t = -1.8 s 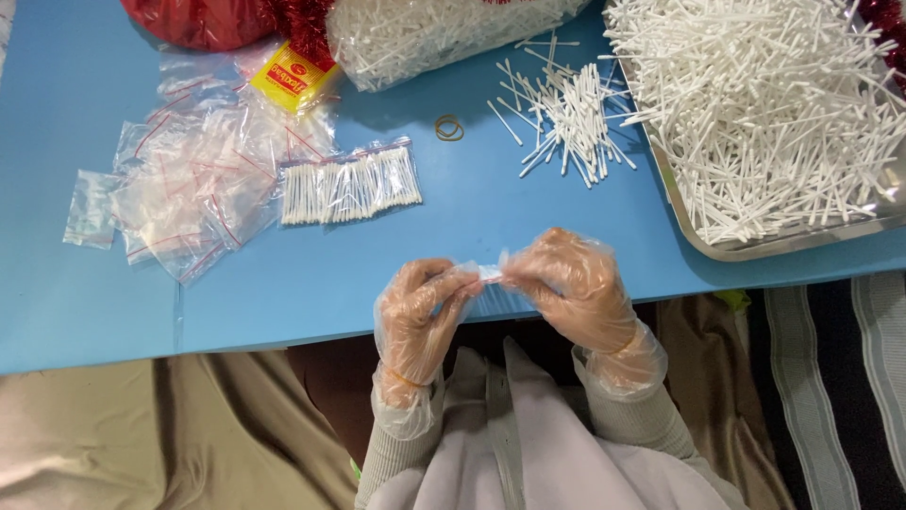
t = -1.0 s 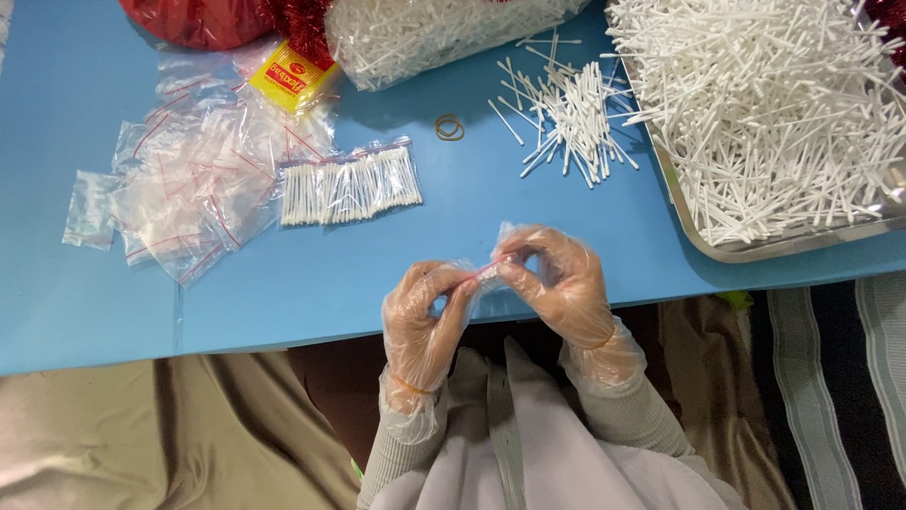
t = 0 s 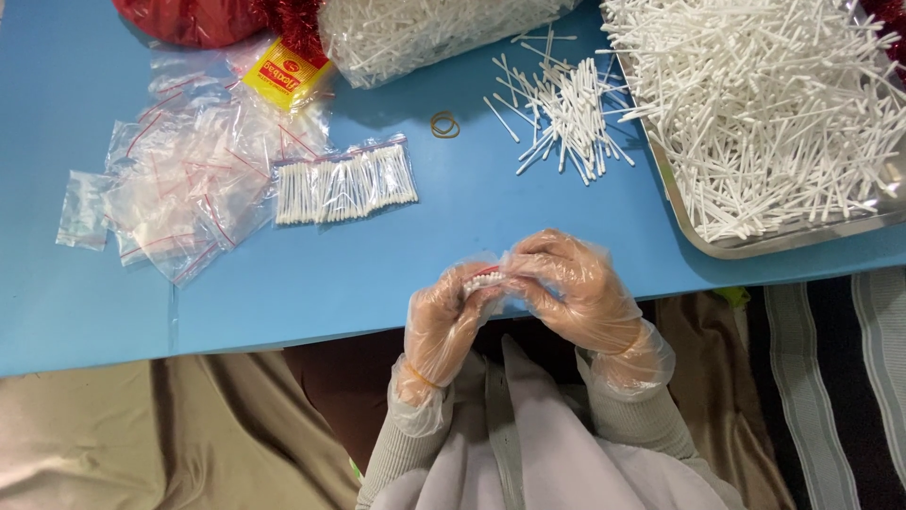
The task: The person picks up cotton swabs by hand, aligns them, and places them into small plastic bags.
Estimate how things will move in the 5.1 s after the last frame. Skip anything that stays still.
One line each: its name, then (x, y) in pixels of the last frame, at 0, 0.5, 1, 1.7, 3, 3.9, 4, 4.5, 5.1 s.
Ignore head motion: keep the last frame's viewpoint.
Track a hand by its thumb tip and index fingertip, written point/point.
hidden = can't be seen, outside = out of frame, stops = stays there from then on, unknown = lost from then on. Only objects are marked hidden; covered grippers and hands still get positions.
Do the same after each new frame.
small zip bag of cotton swabs: (487, 282) (498, 305) (490, 299) (495, 298) (501, 306) (497, 304) (497, 306) (488, 270) (501, 281)
left hand: (496, 282)/(499, 273) (485, 286)/(500, 289) (477, 296)/(477, 296) (477, 292)/(474, 301) (489, 286)/(489, 293) (483, 283)/(480, 292) (484, 281)/(482, 290) (503, 276)/(493, 281) (494, 270)/(502, 284)
right hand: (509, 278)/(504, 271) (500, 288)/(491, 288) (499, 291)/(498, 300) (517, 280)/(512, 277) (498, 286)/(499, 294) (495, 277)/(502, 285) (495, 276)/(501, 284) (498, 274)/(498, 269) (502, 255)/(493, 261)

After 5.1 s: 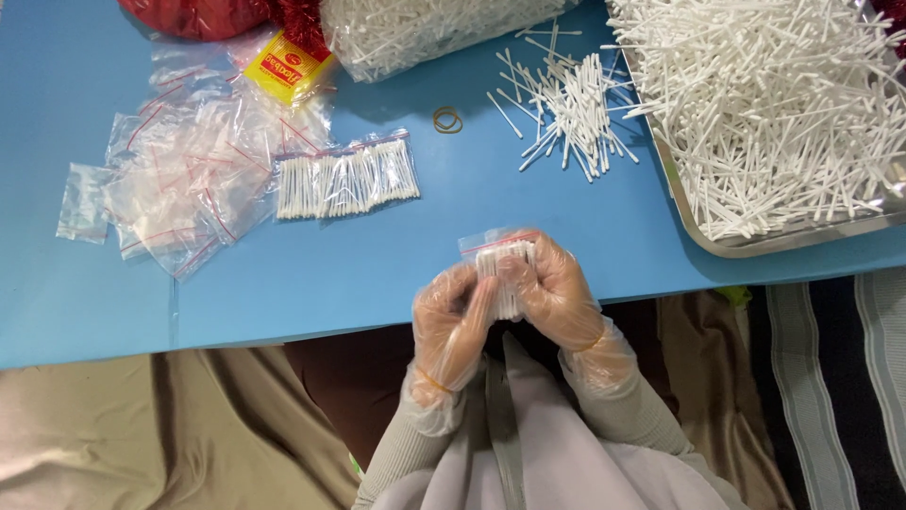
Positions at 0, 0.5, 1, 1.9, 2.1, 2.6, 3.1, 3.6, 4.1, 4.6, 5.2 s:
small zip bag of cotton swabs: (504, 276) (494, 281) (490, 280) (240, 218) (223, 175) (244, 180) (259, 178) (275, 175) (332, 151) stops
left hand: (497, 266)/(504, 279) (486, 270)/(492, 282) (486, 263)/(493, 269) (254, 211)/(253, 220) (229, 168)/(229, 176) (260, 172)/(251, 180) (258, 169)/(249, 178) (264, 155)/(258, 160) (482, 144)/(461, 146) (563, 191)/(544, 160) (581, 207)/(565, 172)
right hand: (505, 251)/(495, 257) (496, 257)/(480, 263) (489, 255)/(478, 258) (282, 197)/(286, 187) (256, 152)/(263, 144) (276, 186)/(300, 154) (325, 201)/(329, 155) (402, 147)/(395, 108) (658, 131)/(654, 121) (587, 191)/(608, 154) (595, 174)/(600, 184)

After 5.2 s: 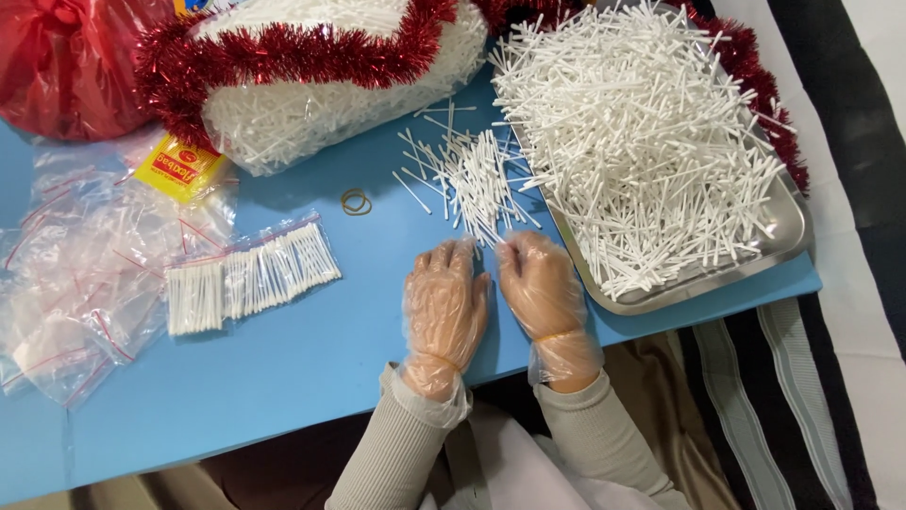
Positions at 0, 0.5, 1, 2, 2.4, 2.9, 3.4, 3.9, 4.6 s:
white cotton swab: hidden (515, 252) (479, 281) (420, 293) (412, 297) stops
white cotton swab: hidden hidden (515, 246) (504, 247) (497, 261) (429, 303) stops
white cotton swab: hidden hidden hidden hidden hidden hidden (478, 233) (486, 242) (398, 303)
left hand: (488, 278)/(470, 244) (480, 276)/(467, 243) (465, 287)/(469, 281) (429, 291)/(416, 321) (426, 294)/(416, 312) (431, 312)/(427, 318) (417, 299)/(401, 330) (417, 297)/(413, 303) (411, 308)/(408, 310)
right hand: (498, 243)/(505, 251) (510, 248)/(514, 254) (499, 300)/(512, 308) (506, 252)/(521, 259) (499, 262)/(504, 270) (471, 296)/(472, 288) (478, 253)/(486, 258) (498, 254)/(506, 263) (472, 295)/(466, 288)

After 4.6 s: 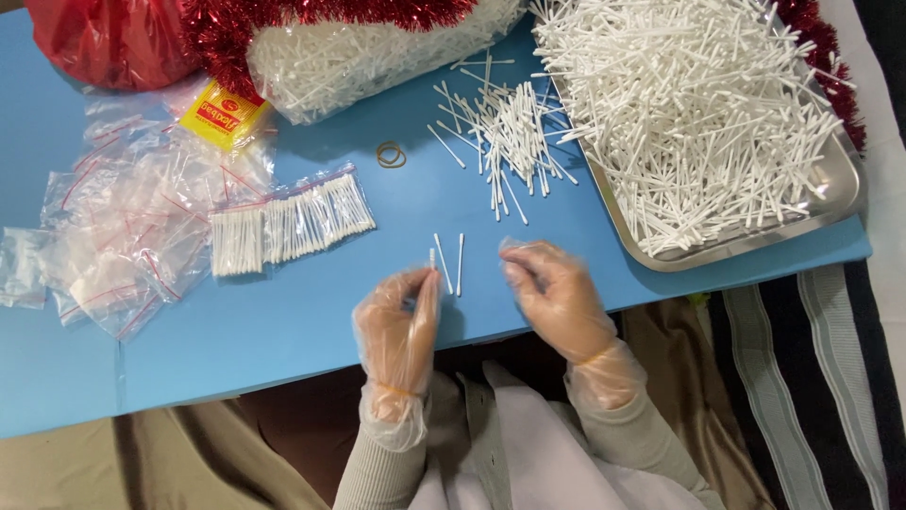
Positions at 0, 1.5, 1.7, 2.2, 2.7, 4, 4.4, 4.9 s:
white cotton swab: (432, 269) hidden hidden (453, 262) hidden hidden hidden hidden
white cotton swab: (515, 200) (520, 201) (501, 230) (425, 261) (450, 264) hidden hidden hidden
white cotton swab: hidden hidden hidden (496, 192) (496, 182) (438, 253) (446, 258) hidden
left hand: (444, 274)/(440, 278) (497, 239)/(491, 233) (499, 245)/(495, 238) (435, 270)/(428, 280) (450, 268)/(440, 290) (444, 252)/(442, 255) (451, 257)/(442, 275) (492, 196)/(475, 202)
right hand: (505, 264)/(499, 257) (530, 221)/(539, 227) (523, 244)/(526, 253) (495, 253)/(502, 250) (495, 193)/(511, 197) (467, 263)/(468, 266) (466, 249)/(463, 248) (503, 189)/(518, 198)

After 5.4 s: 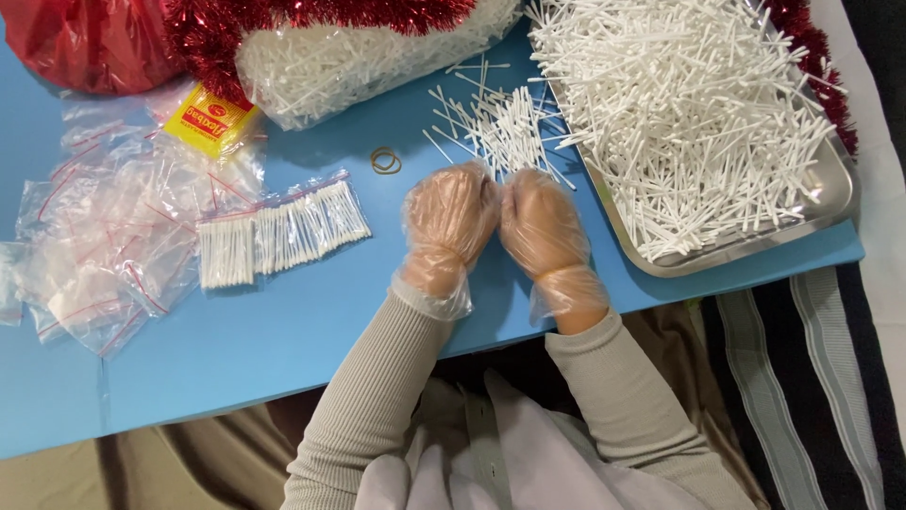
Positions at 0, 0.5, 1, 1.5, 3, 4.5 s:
white cotton swab: (504, 184) (503, 232) (489, 242) (452, 269) hidden hidden
white cotton swab: hidden hidden (501, 197) (501, 197) (517, 204) (457, 259)
left hand: (495, 185)/(479, 196) (481, 192)/(484, 156) (489, 248)/(483, 246) (456, 274)/(446, 285) (507, 238)/(495, 257) (455, 244)/(447, 263)
right hand: (493, 183)/(512, 197) (504, 223)/(501, 239) (491, 240)/(493, 240) (460, 262)/(455, 263) (502, 216)/(496, 210) (508, 210)/(513, 216)

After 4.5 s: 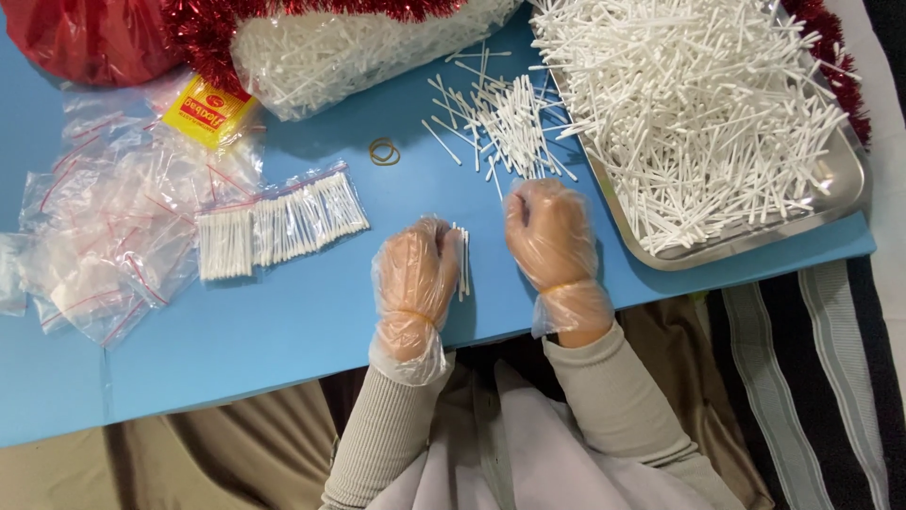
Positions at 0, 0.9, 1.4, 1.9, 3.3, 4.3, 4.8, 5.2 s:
white cotton swab: (498, 184) (508, 216) (475, 242) (450, 254) hidden hidden hidden hidden
white cotton swab: hidden (488, 161) (488, 161) (488, 161) (478, 187) (445, 249) hidden hidden
white cotton swab: hidden hidden hidden hidden (504, 182) (473, 252) (478, 259) (478, 259)
left hand: (453, 234)/(445, 254) (499, 217)/(497, 224) (482, 248)/(484, 253) (447, 258)/(434, 276) (451, 212)/(447, 241) (468, 267)/(466, 271) (477, 169)/(462, 178) (475, 163)/(463, 170)
right hand: (509, 200)/(513, 206) (519, 210)/(520, 204) (475, 252)/(472, 252) (480, 219)/(482, 227) (505, 192)/(494, 179) (470, 251)/(469, 259) (508, 168)/(505, 162) (494, 163)/(488, 161)

